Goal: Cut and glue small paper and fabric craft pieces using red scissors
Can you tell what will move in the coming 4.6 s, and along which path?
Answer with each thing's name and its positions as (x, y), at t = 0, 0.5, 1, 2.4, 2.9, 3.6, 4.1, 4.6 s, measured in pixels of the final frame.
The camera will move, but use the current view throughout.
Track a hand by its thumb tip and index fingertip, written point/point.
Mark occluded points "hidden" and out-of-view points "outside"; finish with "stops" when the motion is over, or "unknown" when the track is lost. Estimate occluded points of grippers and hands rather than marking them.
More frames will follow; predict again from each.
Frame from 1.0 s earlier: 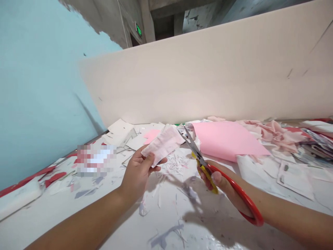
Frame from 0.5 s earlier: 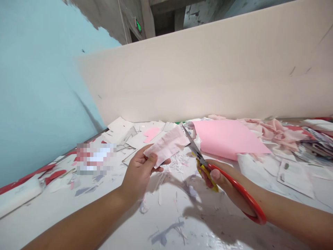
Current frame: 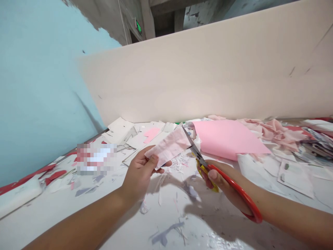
small pale pink floral fabric piece: (168, 147) (168, 146) (167, 146) (167, 146) (167, 145) (166, 145) (170, 149) (175, 152)
left hand: (158, 154)/(160, 148) (158, 153)/(160, 149) (157, 153)/(159, 148) (157, 153)/(159, 148) (157, 153)/(159, 148) (157, 152)/(158, 148) (160, 156)/(162, 154) (163, 157)/(165, 155)
right hand: (206, 168)/(211, 182) (203, 170)/(211, 183) (200, 170)/(210, 182) (199, 170)/(207, 179) (201, 170)/(206, 179) (210, 183)/(198, 179) (211, 178)/(202, 180) (210, 178)/(205, 179)

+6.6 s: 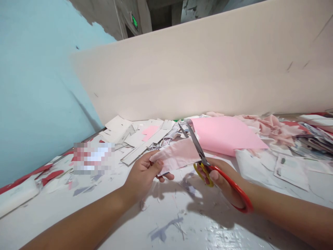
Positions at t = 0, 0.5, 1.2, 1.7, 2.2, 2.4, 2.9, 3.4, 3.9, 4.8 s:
red and yellow handled scissors: (206, 164) (206, 164) (209, 160) (206, 162) (205, 162) (206, 159) (207, 152) (210, 151) (213, 151) (210, 153)
small pale pink floral fabric piece: (175, 155) (175, 155) (175, 155) (166, 145) (166, 142) (170, 148) (178, 162) (183, 175) (182, 171) (191, 182)
left hand: (164, 159)/(166, 156) (164, 159)/(166, 156) (163, 159)/(166, 155) (157, 152)/(156, 148) (156, 151)/(156, 147) (159, 155)/(160, 149) (163, 167)/(168, 163) (172, 173)/(172, 159) (175, 169)/(173, 173) (173, 193)/(186, 189)
right hand: (209, 171)/(207, 178) (207, 172)/(209, 179) (210, 166)/(208, 177) (210, 172)/(197, 170) (207, 169)/(204, 175) (208, 163)/(201, 171) (206, 155)/(205, 169) (201, 172)/(199, 161) (200, 169)/(202, 164) (199, 169)/(201, 167)

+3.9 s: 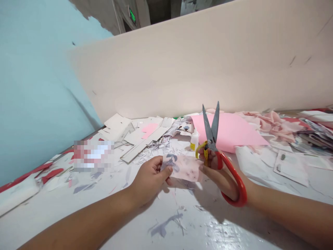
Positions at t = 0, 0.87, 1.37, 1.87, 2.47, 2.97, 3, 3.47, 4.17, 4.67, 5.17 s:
red and yellow handled scissors: (213, 148) (210, 149) (211, 148) (212, 149) (212, 152) stops
small pale pink floral fabric piece: (181, 168) (191, 179) (190, 178) (166, 136) (187, 110) (183, 113) (183, 113) (187, 111) (187, 110) (188, 113) (189, 114)
left hand: (175, 166)/(172, 170) (173, 189)/(186, 186) (187, 187)/(187, 188) (173, 147)/(170, 148) (190, 119)/(187, 122) (187, 122)/(183, 125) (187, 122)/(184, 125) (190, 122)/(186, 124) (191, 122)/(187, 123) (191, 123)/(187, 126) (191, 124)/(188, 127)

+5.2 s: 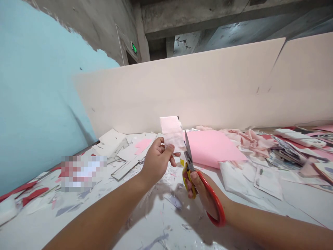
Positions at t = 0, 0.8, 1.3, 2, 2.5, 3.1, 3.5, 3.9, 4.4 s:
small pale pink floral fabric piece: (173, 134) (174, 135) (174, 135) (174, 135) (174, 137) (176, 139) (178, 142) (178, 143) (173, 146)
left hand: (174, 142)/(173, 145) (176, 143)/(174, 145) (177, 144)/(175, 145) (177, 144)/(175, 146) (177, 145)/(176, 146) (178, 148)/(177, 149) (179, 151)/(178, 152) (179, 152)/(178, 154) (175, 144)/(177, 148)

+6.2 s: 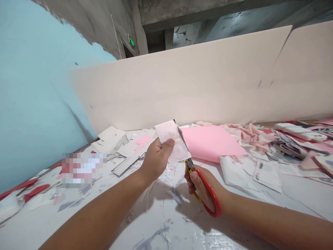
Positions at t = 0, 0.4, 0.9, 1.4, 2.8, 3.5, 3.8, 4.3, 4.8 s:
red and yellow handled scissors: (191, 166) (193, 166) (196, 166) (195, 169) (195, 168) (195, 166) (196, 166) (201, 155) (208, 146)
small pale pink floral fabric piece: (173, 142) (176, 145) (178, 149) (177, 154) (178, 158) (180, 161) (180, 161) (181, 167) (181, 168)
left hand: (174, 138)/(174, 146) (177, 142)/(180, 148) (180, 145)/(180, 155) (176, 140)/(169, 155) (179, 145)/(178, 156) (182, 147)/(179, 158) (181, 146)/(174, 159) (188, 153)/(182, 164) (177, 180)/(183, 170)

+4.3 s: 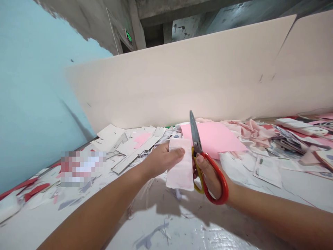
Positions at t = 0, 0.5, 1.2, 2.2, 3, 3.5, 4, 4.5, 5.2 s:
red and yellow handled scissors: (200, 152) (208, 142) (208, 141) (209, 142) (200, 149) (203, 147) (203, 145) (191, 158) (198, 151)
small pale pink floral fabric piece: (180, 164) (180, 165) (177, 158) (181, 145) (180, 168) (178, 176) (175, 174) (172, 199) (176, 167)
left hand: (186, 150)/(181, 162) (176, 177)/(182, 167) (162, 145)/(171, 142) (171, 143)/(171, 141) (182, 160)/(181, 157) (182, 163)/(177, 165) (184, 158)/(178, 163) (186, 188)/(181, 187) (174, 156)/(173, 153)
right hand: (195, 156)/(193, 170) (191, 154)/(197, 154) (189, 158)/(200, 154) (191, 154)/(200, 154) (186, 167)/(191, 167) (188, 156)/(192, 161) (190, 155)/(193, 160) (186, 173)/(193, 178) (189, 164)/(191, 173)

